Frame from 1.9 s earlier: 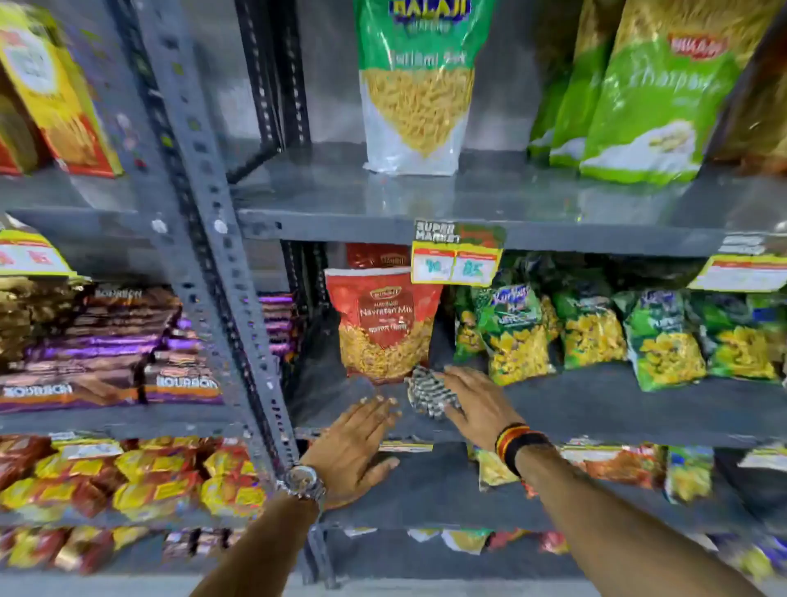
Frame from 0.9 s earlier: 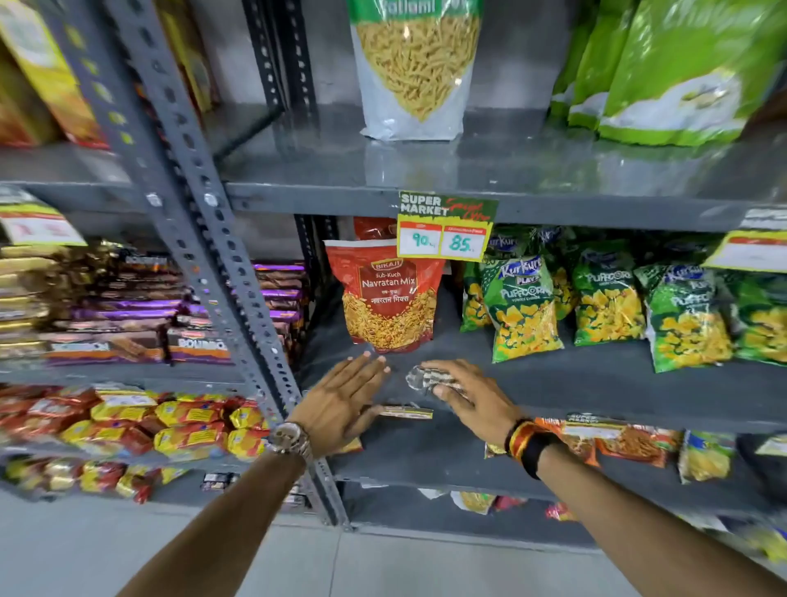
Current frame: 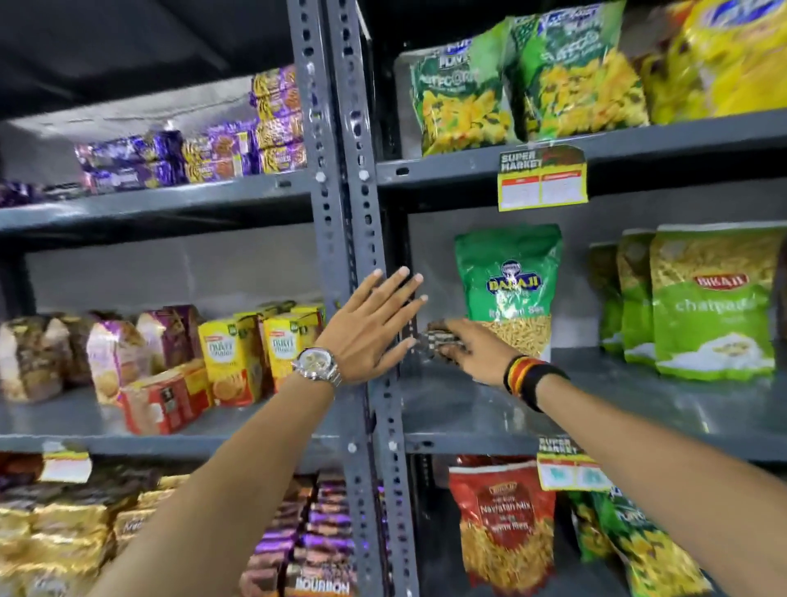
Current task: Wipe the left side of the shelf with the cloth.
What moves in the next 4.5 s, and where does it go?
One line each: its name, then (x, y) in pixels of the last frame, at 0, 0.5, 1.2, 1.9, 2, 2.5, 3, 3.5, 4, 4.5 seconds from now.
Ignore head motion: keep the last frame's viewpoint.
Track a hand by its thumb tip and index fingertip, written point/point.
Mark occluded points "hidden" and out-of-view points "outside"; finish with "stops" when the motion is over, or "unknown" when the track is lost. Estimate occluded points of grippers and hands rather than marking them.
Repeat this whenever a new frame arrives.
checkered cloth: (437, 342) (407, 341) (422, 376) (416, 344) (417, 345) (410, 363) (423, 383) (414, 392) (450, 392) (494, 386)
right hand: (445, 346)/(432, 329) (418, 345)/(401, 333) (432, 375)/(414, 367) (424, 344)/(409, 338) (429, 348)/(415, 340) (420, 363)/(406, 360) (436, 389)/(419, 380) (427, 397)/(408, 387) (461, 396)/(442, 387) (508, 387)/(485, 377)

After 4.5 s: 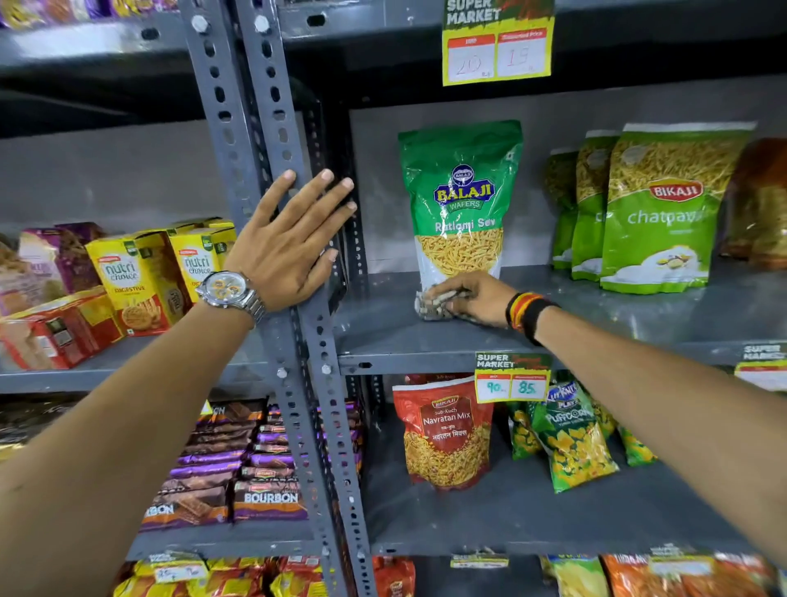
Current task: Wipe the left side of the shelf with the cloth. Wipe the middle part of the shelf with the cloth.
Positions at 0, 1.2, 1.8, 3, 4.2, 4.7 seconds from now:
checkered cloth: (437, 304) (515, 326) (487, 307) (516, 261) (550, 310) (562, 309)
left hand: (333, 243)/(347, 190) (416, 319)/(418, 269) (486, 371)/(460, 327) (521, 362)/(511, 312) (520, 363)/(506, 314) (520, 363)/(502, 314)
right hand: (451, 305)/(428, 295) (535, 331)/(504, 325) (502, 308)/(478, 302) (528, 265)/(510, 258) (571, 317)/(543, 306) (583, 313)/(555, 302)

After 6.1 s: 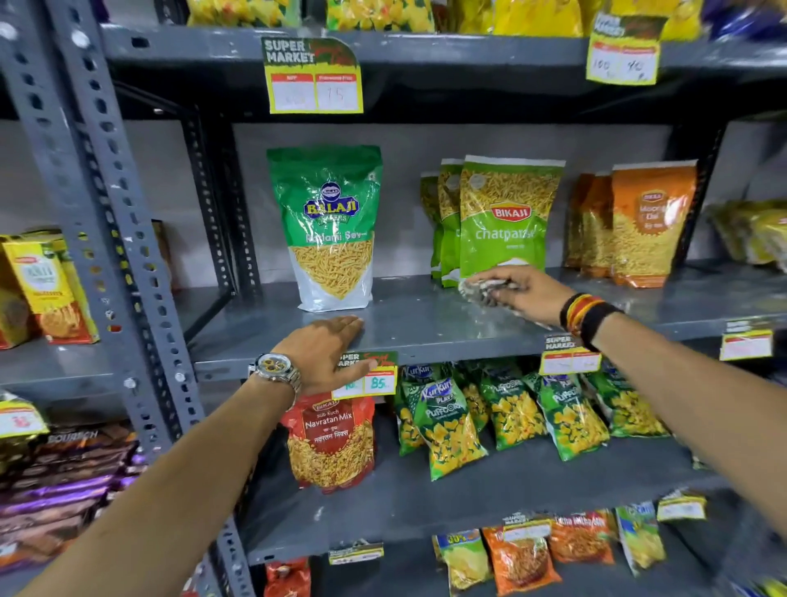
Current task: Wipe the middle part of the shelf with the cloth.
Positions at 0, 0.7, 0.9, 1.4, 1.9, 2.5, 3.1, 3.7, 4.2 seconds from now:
checkered cloth: (484, 292) (477, 300) (481, 307) (490, 316) (531, 287) (574, 324) (617, 311) (544, 294) (579, 279)
left hand: (374, 361)/(357, 320) (466, 351)/(434, 312) (468, 351)/(438, 313) (464, 353)/(437, 314) (520, 347)/(483, 307) (533, 347)/(497, 308) (548, 344)/(501, 307) (587, 345)/(540, 304) (582, 347)/(541, 304)
right hand: (496, 295)/(471, 284) (493, 299)/(471, 295) (497, 307)/(472, 301) (507, 317)/(481, 310) (547, 287)/(525, 281) (587, 324)/(566, 320) (630, 313)/(605, 301) (554, 291)/(535, 289) (589, 280)/(569, 275)

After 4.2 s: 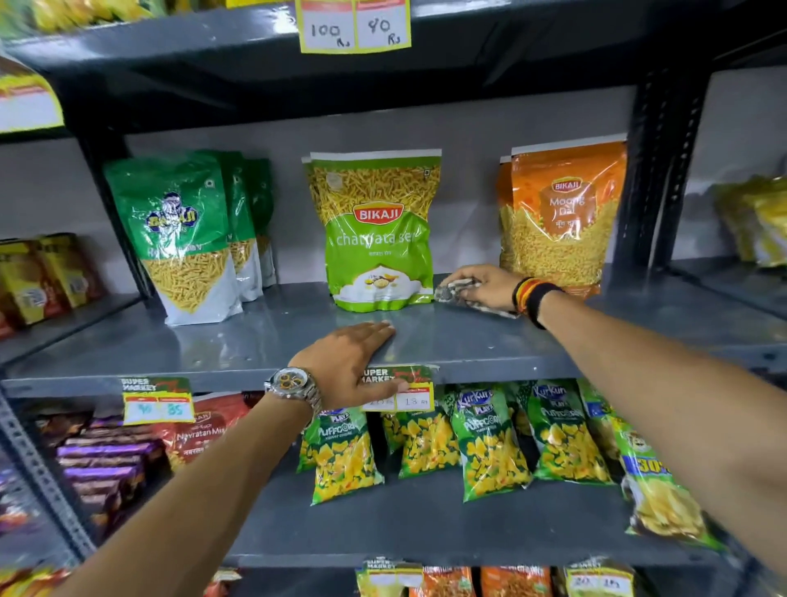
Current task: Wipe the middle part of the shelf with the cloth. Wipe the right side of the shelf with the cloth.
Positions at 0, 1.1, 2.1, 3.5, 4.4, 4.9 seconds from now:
checkered cloth: (457, 292) (488, 284) (452, 281) (517, 351) (589, 312) (602, 310)
left hand: (403, 382)/(391, 324) (432, 378)/(418, 319) (436, 381)/(426, 318) (437, 381)/(422, 323) (564, 373)/(521, 315) (561, 372)/(520, 314)
right hand: (468, 293)/(446, 287) (501, 286)/(476, 274) (435, 272)/(435, 274) (533, 354)/(508, 337) (600, 314)/(575, 305) (616, 314)/(592, 302)

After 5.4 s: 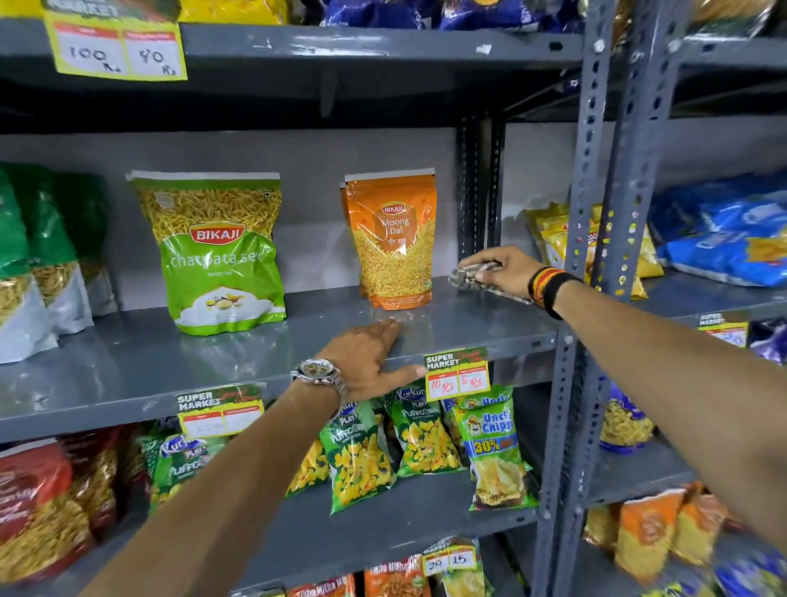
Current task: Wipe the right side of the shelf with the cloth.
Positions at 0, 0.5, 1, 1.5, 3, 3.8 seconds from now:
checkered cloth: (472, 277) (461, 271) (453, 288) (484, 289) (445, 304) (434, 365)
left hand: (422, 369)/(400, 317) (439, 366)/(421, 315) (440, 369)/(423, 320) (415, 367)/(399, 319) (401, 371)/(386, 321) (393, 385)/(387, 337)
right hand: (480, 277)/(465, 268) (466, 272)/(455, 269) (464, 290)/(445, 284) (498, 285)/(477, 282) (453, 305)/(439, 299) (448, 366)/(422, 351)

